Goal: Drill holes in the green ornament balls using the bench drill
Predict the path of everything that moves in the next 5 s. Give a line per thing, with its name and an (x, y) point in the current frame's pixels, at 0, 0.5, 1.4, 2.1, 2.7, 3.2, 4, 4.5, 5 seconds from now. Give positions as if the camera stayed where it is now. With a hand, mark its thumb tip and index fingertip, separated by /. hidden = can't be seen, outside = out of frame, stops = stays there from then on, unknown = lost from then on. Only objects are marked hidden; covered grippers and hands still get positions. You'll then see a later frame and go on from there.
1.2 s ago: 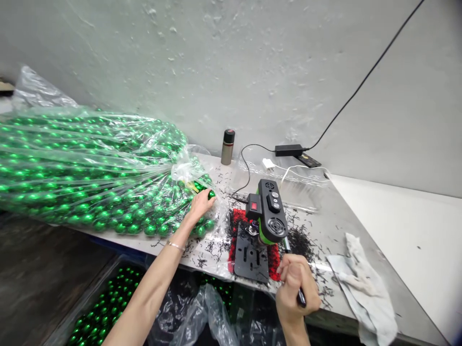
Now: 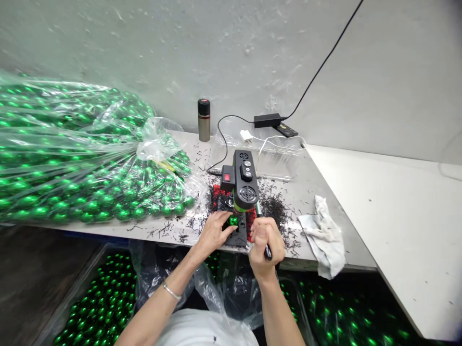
bench drill feed lever: (267, 251) (256, 253) (269, 251) (267, 252) (273, 247) (270, 250) (256, 254) (260, 254) (268, 250)
green ornament ball: (233, 221) (231, 220) (210, 271) hidden hidden hidden hidden hidden hidden
green ornament ball: hidden hidden hidden (191, 189) (230, 218) (233, 219) (233, 218) (232, 221) (209, 273)
left hand: (234, 225)/(233, 215) (235, 225)/(233, 215) (211, 227)/(212, 212) (195, 188)/(196, 187) (233, 223)/(231, 212) (235, 224)/(233, 215) (236, 226)/(233, 216) (236, 224)/(233, 215) (204, 214)/(204, 203)
right hand: (259, 228)/(252, 244) (254, 241)/(245, 246) (261, 227)/(255, 245) (259, 230)/(252, 246) (262, 221)/(257, 239) (260, 226)/(255, 242) (254, 244)/(245, 247) (257, 236)/(249, 246) (260, 227)/(254, 245)

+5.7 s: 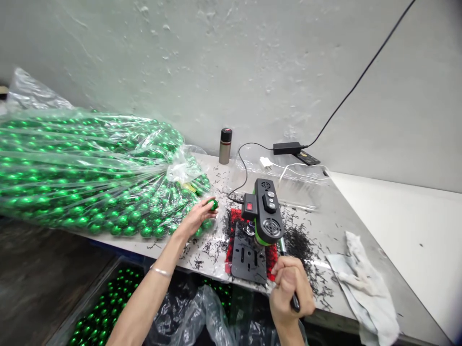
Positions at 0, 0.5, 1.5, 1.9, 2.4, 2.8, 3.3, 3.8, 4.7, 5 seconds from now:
bench drill feed lever: (294, 300) (294, 299) (281, 298) (281, 298) (277, 292) (302, 295) (294, 298) (295, 297) (296, 299) (284, 299)
green ornament ball: (213, 205) (241, 250) (251, 253) (251, 253) (253, 251) (245, 288) hidden hidden hidden hidden
green ornament ball: hidden hidden hidden hidden hidden hidden hidden (214, 219) (252, 252) (252, 251)
left hand: (214, 202)/(216, 197) (246, 254)/(245, 243) (253, 257)/(252, 245) (253, 258)/(252, 246) (254, 255)/(252, 243) (247, 297)/(246, 261) (204, 195)/(206, 194) (213, 217)/(215, 214) (255, 257)/(253, 244) (255, 257)/(253, 244)
right hand: (286, 269)/(278, 288) (284, 268)/(277, 285) (280, 281)/(268, 287) (281, 283)/(267, 287) (274, 279)/(266, 285) (289, 262)/(282, 281) (285, 268)/(277, 286) (286, 267)/(277, 284) (285, 269)/(277, 284) (279, 279)/(269, 286)

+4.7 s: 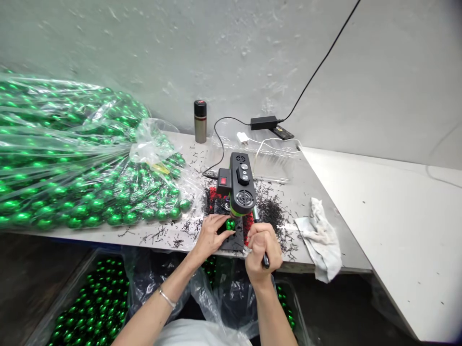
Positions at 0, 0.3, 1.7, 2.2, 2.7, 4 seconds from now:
bench drill feed lever: (265, 259) (256, 260) (268, 256) (266, 257) (271, 252) (254, 259)
green ornament ball: (230, 225) (230, 225) (219, 283) hidden hidden hidden
green ornament ball: hidden hidden hidden hidden (206, 217) (231, 225)
left hand: (233, 229)/(232, 218) (233, 230)/(231, 218) (219, 248)/(217, 225) (183, 175)/(184, 175) (206, 215)/(208, 209) (233, 229)/(230, 219)
right hand: (256, 235)/(249, 249) (252, 245)/(243, 252) (258, 230)/(253, 247) (257, 232)/(251, 250) (262, 228)/(253, 246) (252, 246)/(242, 251)

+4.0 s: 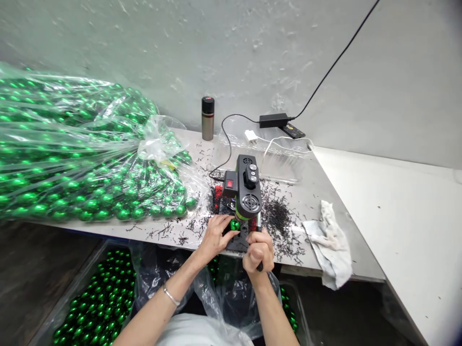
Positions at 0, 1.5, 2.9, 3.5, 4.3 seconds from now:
bench drill feed lever: (259, 262) (271, 262) (279, 259) (259, 262) (277, 262)
green ornament ball: hidden (183, 192) (234, 225) (235, 224) (233, 259)
left hand: (237, 230)/(235, 219) (190, 194)/(191, 194) (237, 229)/(235, 219) (237, 229)/(234, 218) (237, 268)/(231, 234)
right hand: (258, 249)/(247, 253) (264, 236)/(255, 252) (268, 231)/(261, 249) (257, 248)/(248, 253) (269, 232)/(261, 251)

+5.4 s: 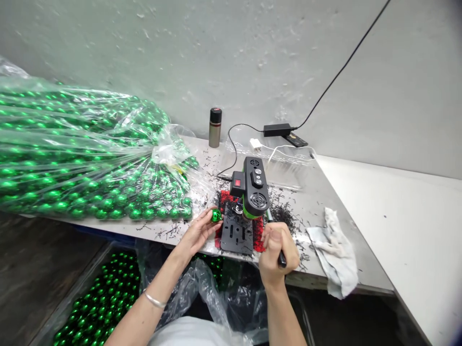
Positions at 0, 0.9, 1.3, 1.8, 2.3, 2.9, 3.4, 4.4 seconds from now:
bench drill feed lever: (281, 258) (270, 263) (264, 263) (283, 259) (279, 260) (280, 259) (283, 257) (264, 263)
green ornament ball: (216, 215) (241, 227) (240, 227) (238, 229) (211, 277) hidden hidden hidden
green ornament ball: hidden hidden hidden hidden hidden (204, 198) (237, 228) (240, 228)
left hand: (215, 212)/(217, 207) (242, 231)/(240, 223) (241, 231)/(240, 222) (241, 235)/(239, 224) (192, 183)/(195, 181) (205, 195)/(207, 194) (239, 233)/(238, 222) (242, 232)/(241, 223)
right hand: (272, 232)/(264, 249) (266, 243)/(258, 255) (262, 250)/(252, 253) (274, 236)/(264, 249) (270, 233)/(263, 251) (273, 232)/(264, 248) (273, 229)/(265, 246) (263, 250)/(252, 254)

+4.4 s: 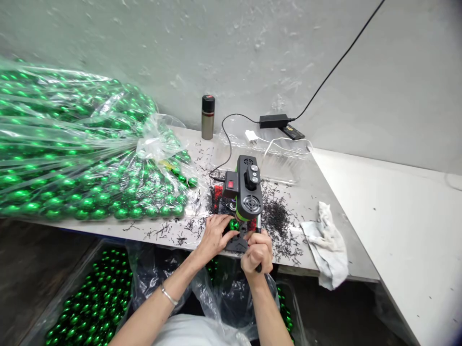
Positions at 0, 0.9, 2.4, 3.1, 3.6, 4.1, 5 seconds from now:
bench drill feed lever: (258, 263) (279, 260) (271, 263) (266, 267) (258, 264) (257, 262) (273, 262)
green ornament ball: (235, 225) (227, 256) hidden hidden hidden hidden hidden
left hand: (236, 229)/(235, 220) (230, 263)/(229, 238) (229, 227)/(227, 216) (236, 230)/(235, 219) (236, 230)/(236, 220) (236, 229)/(236, 219) (195, 189)/(194, 187)
right hand: (258, 251)/(247, 254) (271, 231)/(262, 249) (264, 237)/(255, 252) (261, 243)/(252, 255) (257, 251)/(246, 254) (254, 249)/(246, 255) (265, 237)/(256, 253)

